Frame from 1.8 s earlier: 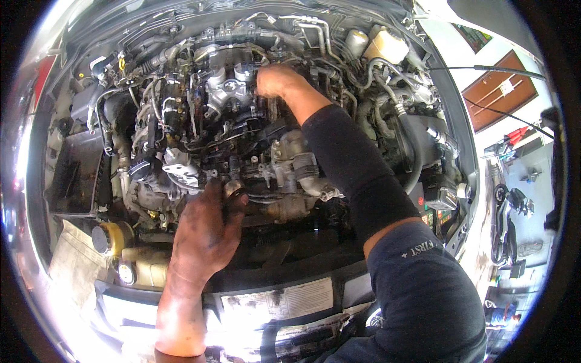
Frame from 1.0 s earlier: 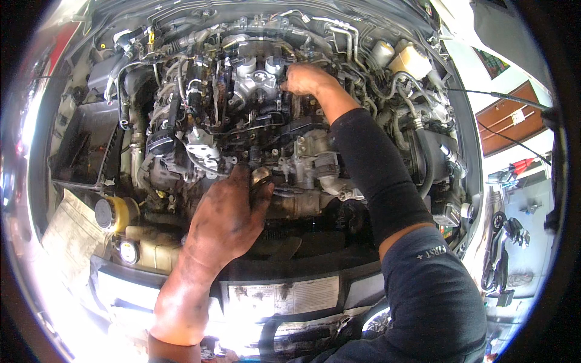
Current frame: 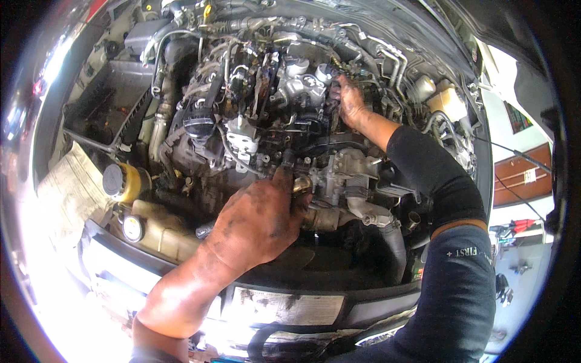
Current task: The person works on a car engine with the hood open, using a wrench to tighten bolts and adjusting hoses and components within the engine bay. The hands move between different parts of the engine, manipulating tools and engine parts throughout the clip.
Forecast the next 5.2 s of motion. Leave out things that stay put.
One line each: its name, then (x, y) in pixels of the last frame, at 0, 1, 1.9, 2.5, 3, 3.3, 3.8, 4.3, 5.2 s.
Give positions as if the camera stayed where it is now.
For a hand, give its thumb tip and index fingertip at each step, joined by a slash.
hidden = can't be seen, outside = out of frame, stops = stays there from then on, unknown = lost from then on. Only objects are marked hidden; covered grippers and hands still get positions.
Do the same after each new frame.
ratchet wrench with black handle: (300, 185) (223, 224) (239, 217) (239, 218) (241, 219) (239, 219) (240, 116) (243, 119) (248, 124)
left hand: (298, 205)/(291, 185) (306, 203)/(294, 177) (313, 207)/(304, 199) (311, 212)/(302, 208) (311, 217)/(303, 210) (309, 211)/(302, 197) (265, 145)/(269, 123) (246, 133)/(260, 130) (260, 131)/(262, 142)
right hand: (339, 74)/(328, 80) (337, 105)/(344, 96) (344, 96)/(351, 95) (349, 102)/(345, 93) (345, 96)/(348, 89) (348, 100)/(356, 96) (340, 90)/(358, 87) (336, 91)/(351, 92) (335, 93)/(351, 90)

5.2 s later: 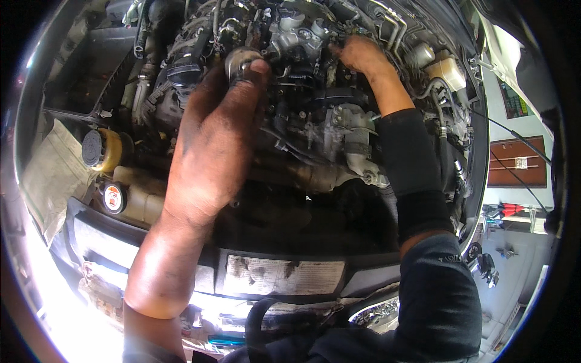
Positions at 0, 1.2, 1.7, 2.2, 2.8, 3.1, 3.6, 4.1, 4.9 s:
ratchet wrench with black handle: (241, 64) (243, 72) (246, 72) (248, 72) (263, 77) (267, 77) (306, 121) (205, 187) (203, 185)
left hand: (256, 69)/(257, 85) (257, 75)/(259, 81) (261, 75)/(263, 85) (262, 76)/(264, 85) (275, 86)/(270, 85) (282, 88)/(277, 76) (317, 150)/(302, 123) (315, 195)/(298, 166) (317, 195)/(292, 169)

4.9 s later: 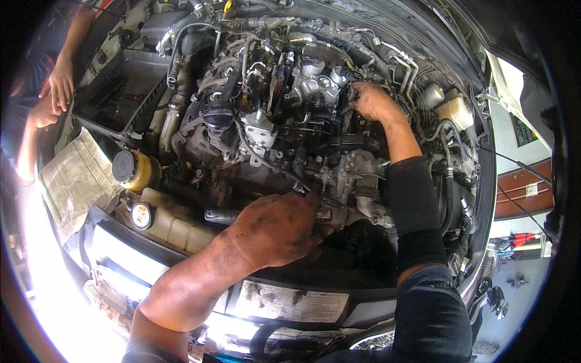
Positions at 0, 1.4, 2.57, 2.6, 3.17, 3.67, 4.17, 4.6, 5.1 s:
ratchet wrench with black handle: (227, 216) (237, 210) hidden hidden (222, 204) (230, 205) (233, 208) (228, 208) (227, 211)
steel socket extension bar: hidden (355, 105) (432, 334) (430, 336) (417, 334) (430, 264) (403, 184) (381, 140) (362, 109)
left hand: (327, 232)/(307, 208) (325, 223)/(316, 196) (323, 219)/(308, 184) (325, 218)/(311, 182) (326, 227)/(300, 205) (322, 225)/(300, 214) (320, 225)/(304, 211) (321, 226)/(299, 214) (323, 224)/(307, 203)
right hand: (354, 102)/(355, 91) (347, 101)/(347, 106) (432, 333)/(430, 323) (428, 335)/(427, 327) (407, 334)/(413, 329) (414, 262)/(415, 239) (290, 114)/(280, 96) (323, 103)/(324, 96) (371, 119)/(361, 104)

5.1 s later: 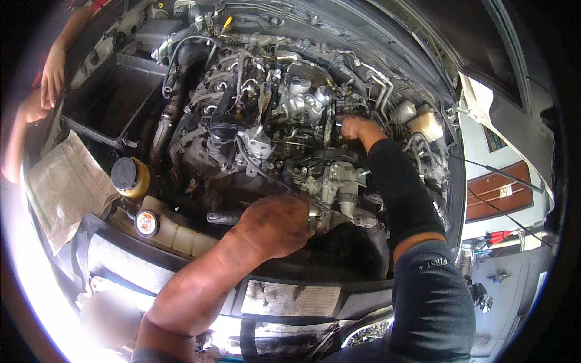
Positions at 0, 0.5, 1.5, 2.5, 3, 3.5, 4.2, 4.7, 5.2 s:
steel socket extension bar: (340, 124) (338, 120) (333, 124) (345, 82) hidden hidden (336, 80) (339, 81) (341, 83)
left hand: (315, 225)/(299, 208) (314, 229)/(305, 204) (317, 233)/(307, 206) (303, 231)/(292, 208) (307, 234)/(294, 215) (304, 234)/(290, 217) (307, 234)/(293, 215) (310, 239)/(294, 215) (303, 235)/(298, 212)
right hand: (347, 133)/(338, 119) (345, 130)/(345, 129) (342, 130)/(340, 127) (340, 86)/(344, 85) (332, 87)/(334, 84) (328, 85)/(334, 87) (327, 83)/(336, 84) (337, 90)/(339, 90) (332, 87)/(348, 86)

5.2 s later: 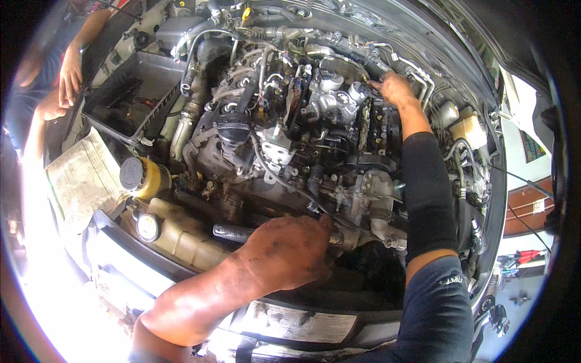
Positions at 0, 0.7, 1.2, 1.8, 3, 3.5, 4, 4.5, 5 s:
left hand: (322, 255)/(319, 228) (336, 261)/(320, 225) (336, 257)/(322, 225) (335, 257)/(318, 226) (334, 262)/(324, 219) (336, 255)/(320, 230) (333, 260)/(321, 221) (334, 261)/(322, 221) (317, 260)/(313, 234)
right hand: (369, 84)/(386, 84) (377, 89)/(379, 81) (379, 88)/(379, 79) (381, 91)/(381, 79) (382, 90)/(379, 76) stops

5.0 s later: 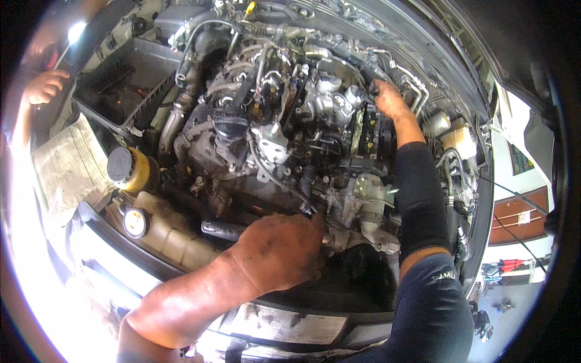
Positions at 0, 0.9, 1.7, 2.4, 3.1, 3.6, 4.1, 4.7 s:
ratchet wrench with black handle: (226, 231) (227, 231) (333, 191) (298, 161) (322, 171) (344, 157) hidden hidden
steel socket extension bar: (374, 89) (376, 88) (391, 61) hidden hidden hidden hidden hidden
left hand: (309, 261)/(305, 235) (329, 260)/(314, 232) (335, 216)/(326, 194) (333, 174)/(315, 176) (342, 189)/(326, 183) (346, 192)/(328, 175) (356, 198)/(346, 167) (347, 202)/(338, 169)
right hand: (380, 96)/(374, 80) (373, 96)/(368, 83) (407, 53)/(400, 56) (377, 78)/(372, 82) (366, 112)/(367, 114) (370, 118)/(369, 121) (364, 115)/(364, 116) (357, 111)/(357, 110)

